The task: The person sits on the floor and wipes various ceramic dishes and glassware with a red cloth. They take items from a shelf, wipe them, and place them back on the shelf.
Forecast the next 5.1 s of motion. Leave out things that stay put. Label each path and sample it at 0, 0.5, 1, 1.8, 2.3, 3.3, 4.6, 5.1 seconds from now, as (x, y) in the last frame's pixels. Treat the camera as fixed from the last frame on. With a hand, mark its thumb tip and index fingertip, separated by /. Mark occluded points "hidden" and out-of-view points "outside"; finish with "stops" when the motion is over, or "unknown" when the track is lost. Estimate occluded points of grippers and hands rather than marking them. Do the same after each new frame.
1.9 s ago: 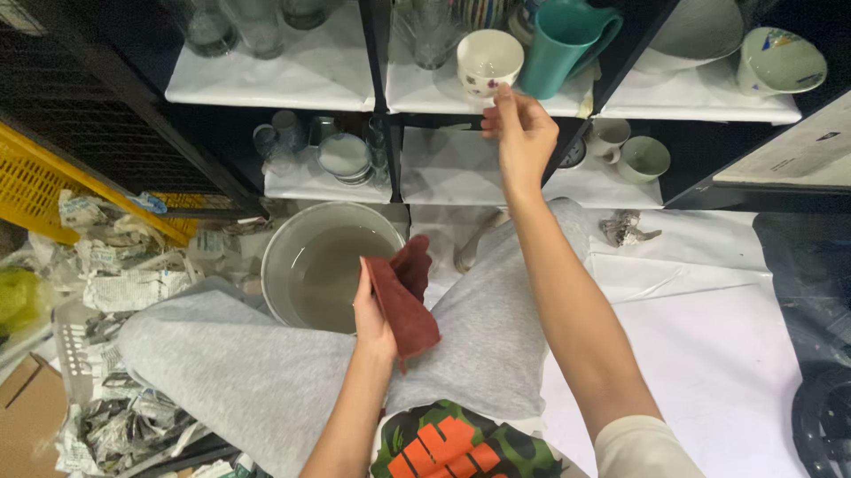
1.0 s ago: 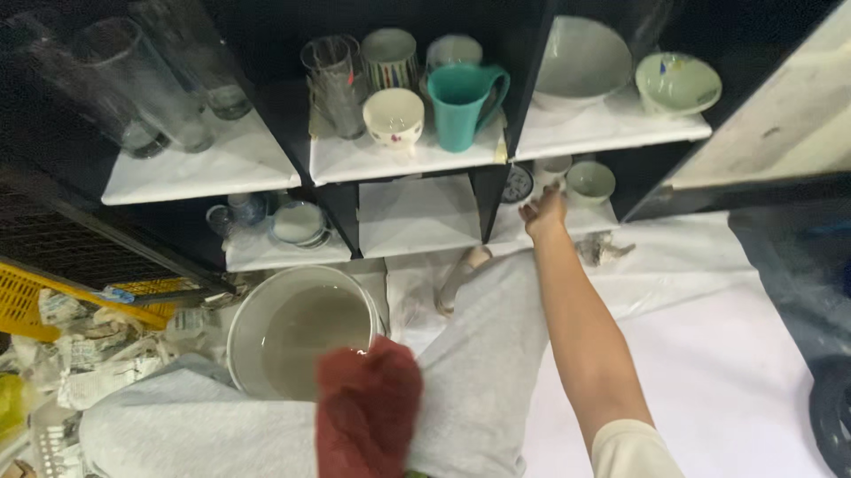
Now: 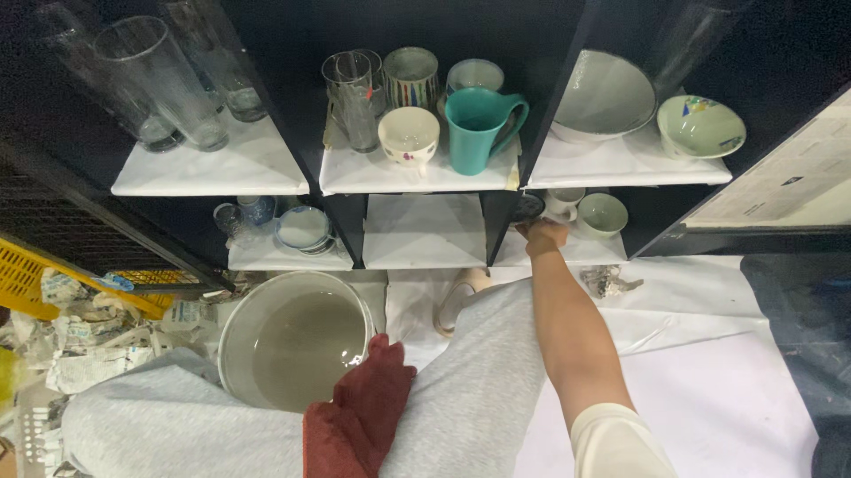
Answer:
red cloth: (359, 412) (343, 420) (329, 421) (301, 392) (208, 408) (302, 383) (289, 387) (295, 396)
blue floral patterned saucer: (527, 208) (534, 208) (431, 319) (288, 356) (210, 388) (284, 366) (271, 392) (286, 374)
left hand: (362, 388)/(369, 371) (360, 386)/(366, 367) (336, 378)/(341, 357) (277, 363)/(275, 351) (247, 392)/(204, 369) (271, 370)/(264, 364) (268, 371)/(296, 348) (291, 372)/(292, 352)
right hand: (533, 216)/(537, 217) (548, 226)/(561, 222) (473, 326)/(484, 298) (333, 324)/(322, 333) (314, 372)/(317, 356) (316, 360)/(315, 353) (274, 422)/(275, 382) (284, 406)/(291, 352)

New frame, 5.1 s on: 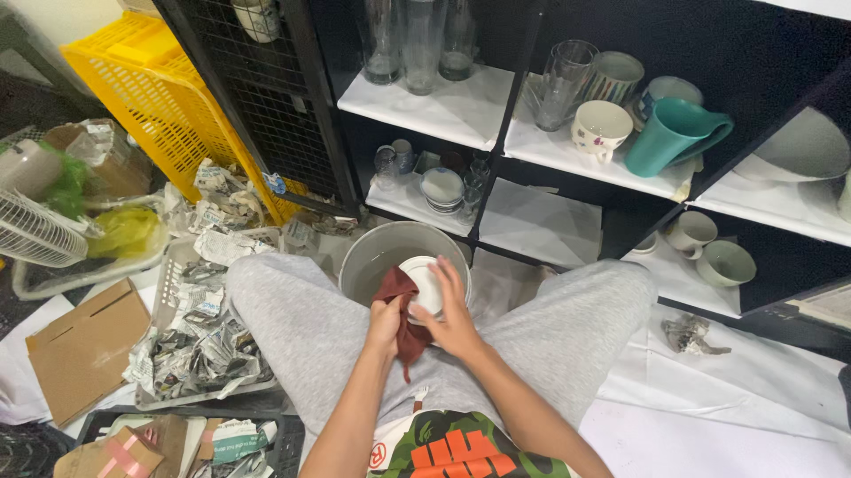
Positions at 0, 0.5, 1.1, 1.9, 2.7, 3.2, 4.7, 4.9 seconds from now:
red cloth: (403, 313) (404, 322) (392, 297) (403, 304) (408, 324) (404, 306) stops
blue floral patterned saucer: (423, 284) (415, 297) (424, 305) (438, 308) (402, 293) (431, 283) (431, 328) (430, 321)
left hand: (407, 292)/(410, 277) (378, 277)/(407, 276) (407, 291)/(410, 281) (419, 312)/(426, 295) (385, 284)/(389, 278) (414, 304)/(408, 283) (422, 304)/(421, 293) (416, 297)/(415, 288)
right hand: (414, 309)/(431, 268) (420, 310)/(419, 280) (429, 336)/(455, 262) (459, 277)/(436, 283) (424, 328)/(441, 323) (452, 284)/(448, 285) (444, 286)/(434, 290) (441, 289)/(438, 295)

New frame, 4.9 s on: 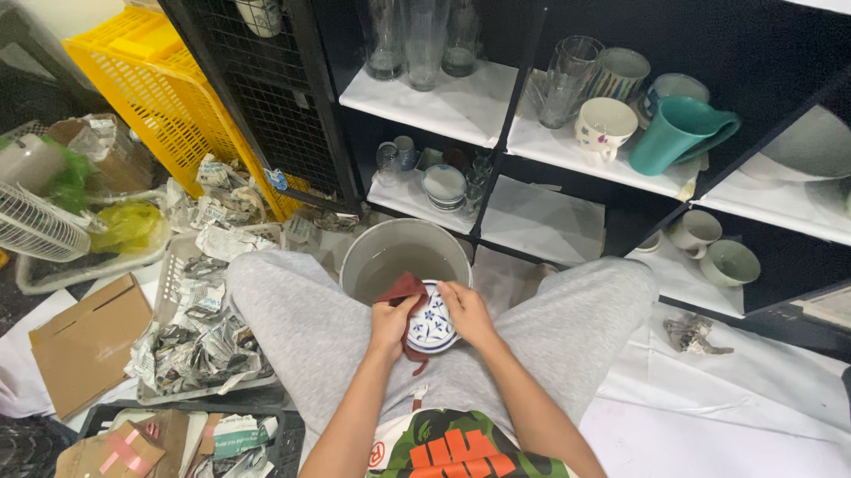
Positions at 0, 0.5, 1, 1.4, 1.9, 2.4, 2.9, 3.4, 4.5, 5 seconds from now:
red cloth: (406, 299) (409, 313) (412, 304) (420, 306) (441, 312) (442, 318) (446, 310) (548, 307) (568, 318) (535, 308)
blue floral patterned saucer: (431, 320) (432, 292) (432, 305) (442, 281) (521, 244) (514, 216) (512, 201) stops
plain white saucer: (649, 242) (649, 242) (649, 242) (649, 242) (649, 242) (649, 242) (649, 242) (649, 242) (650, 242) (677, 249)
left hand: (417, 295)/(417, 286) (415, 297)/(417, 287) (436, 302)/(427, 290) (429, 293)/(423, 279) (431, 293)/(441, 290) (435, 298)/(442, 295) (442, 298)/(445, 291) (526, 317)/(542, 297) (544, 338)/(555, 302) (516, 315)/(524, 291)
right hand: (443, 288)/(440, 293) (467, 275)/(453, 279) (444, 289)/(437, 293) (471, 275)/(456, 285) (538, 258)/(524, 254) (517, 226)/(516, 224) (500, 245)/(496, 240) (635, 274)/(628, 262) (628, 256)/(645, 261) (671, 253)/(670, 269)

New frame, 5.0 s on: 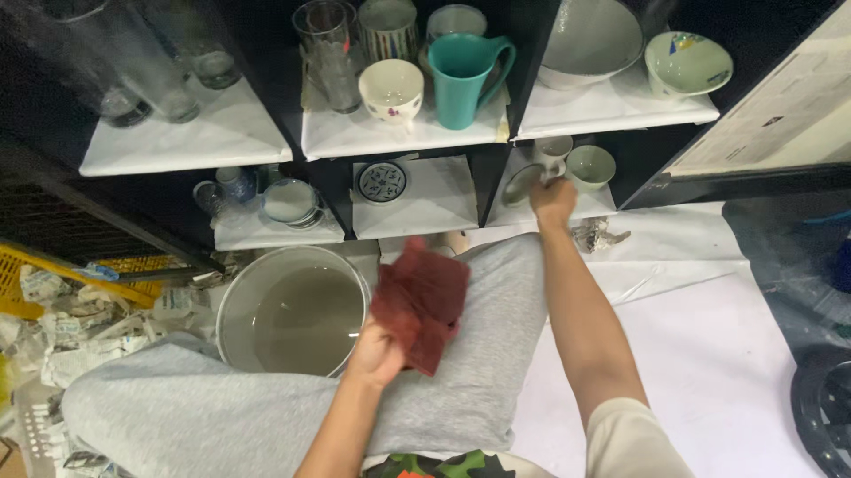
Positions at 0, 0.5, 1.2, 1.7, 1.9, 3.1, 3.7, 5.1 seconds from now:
red cloth: (420, 301) (302, 345) (312, 353) (320, 341) (327, 342) (327, 361) (326, 355) (325, 364)
plain white saucer: (523, 185) (453, 237) (290, 334) (275, 338) (284, 338) (292, 368) (281, 353) (304, 367)
left hand: (403, 318)/(404, 289) (299, 333)/(302, 306) (326, 333)/(315, 317) (297, 329)/(301, 319) (303, 325)/(321, 329) (323, 351)/(320, 333) (310, 344)/(308, 326) (314, 340)/(319, 331)
right hand: (536, 176)/(542, 191) (502, 208)/(502, 223) (342, 294)/(337, 301) (316, 317)/(322, 312) (324, 311)/(326, 301) (322, 326)/(313, 318) (324, 318)/(320, 302) (327, 325)/(324, 314)

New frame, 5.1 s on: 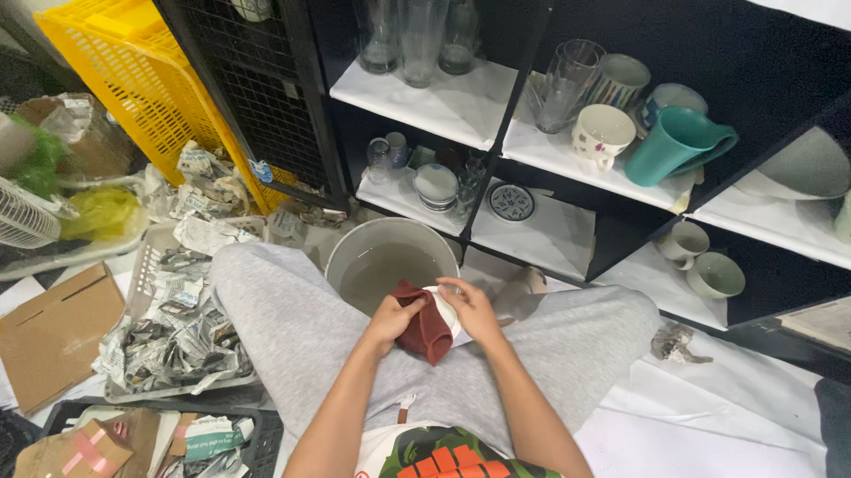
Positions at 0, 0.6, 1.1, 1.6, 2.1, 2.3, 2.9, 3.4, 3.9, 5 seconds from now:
red cloth: (423, 324) (423, 321) (413, 299) (432, 317) (425, 314) (422, 308) (420, 304) (420, 313) (422, 309) (426, 289)
plain white saucer: (445, 311) (438, 300) (426, 286) (441, 290) (430, 288) (428, 286) (429, 274) (425, 284) (426, 280) (524, 223)
left hand: (425, 299)/(429, 294) (420, 301)/(423, 285) (409, 285)/(406, 277) (430, 320)/(433, 293) (429, 299)/(425, 288) (422, 287)/(416, 284) (422, 295)/(413, 275) (409, 284)/(410, 277) (411, 281)/(414, 277) (411, 275)/(415, 265)
right hand: (441, 292)/(437, 283) (444, 285)/(448, 278) (434, 298)/(433, 287) (448, 283)/(454, 279) (444, 282)/(442, 275) (443, 285)/(439, 277) (448, 282)/(453, 270) (434, 295)/(437, 288) (443, 284)/(442, 289) (532, 234)/(528, 236)

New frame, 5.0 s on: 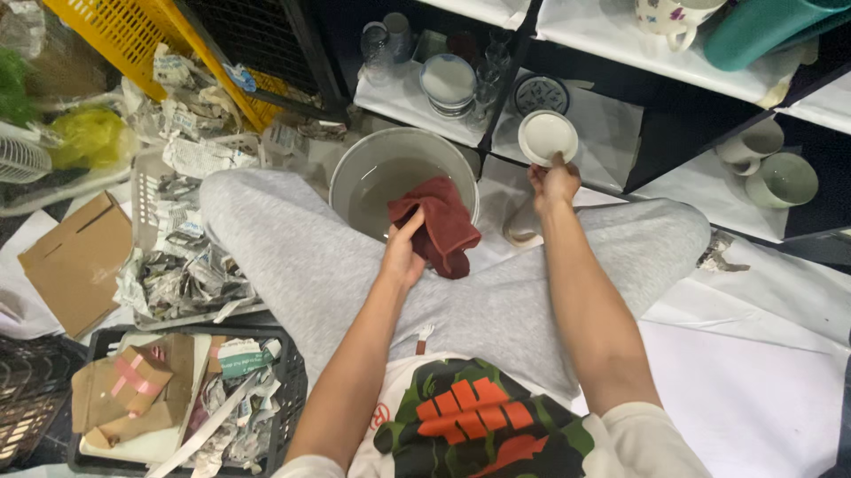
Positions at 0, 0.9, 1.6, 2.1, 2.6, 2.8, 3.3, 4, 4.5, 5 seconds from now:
red cloth: (437, 223) (460, 213) (410, 191) (389, 209) (375, 203) (378, 207) (386, 203) (410, 225) (397, 224) (405, 220)
plain white saucer: (548, 138) (556, 105) (548, 97) stops
small white dish with blue rim: (448, 77) hidden hidden (427, 64) (428, 61) (411, 59) (363, 174) (423, 224) stops
left hand: (419, 208)/(424, 195) (465, 222)/(459, 207) (421, 180)/(418, 157) (366, 189)/(386, 167) (353, 192)/(377, 170) (354, 194)/(375, 172) (389, 176)/(402, 167) (410, 196)/(413, 200) (402, 203)/(418, 196) (416, 210)/(412, 198)
right hand: (559, 151)/(554, 153) (574, 108)/(563, 101) (528, 126)/(525, 131) (452, 85)/(438, 103) (462, 83)/(460, 88) (451, 79)/(451, 84) (434, 189)/(439, 207) (440, 223)/(443, 235) stops

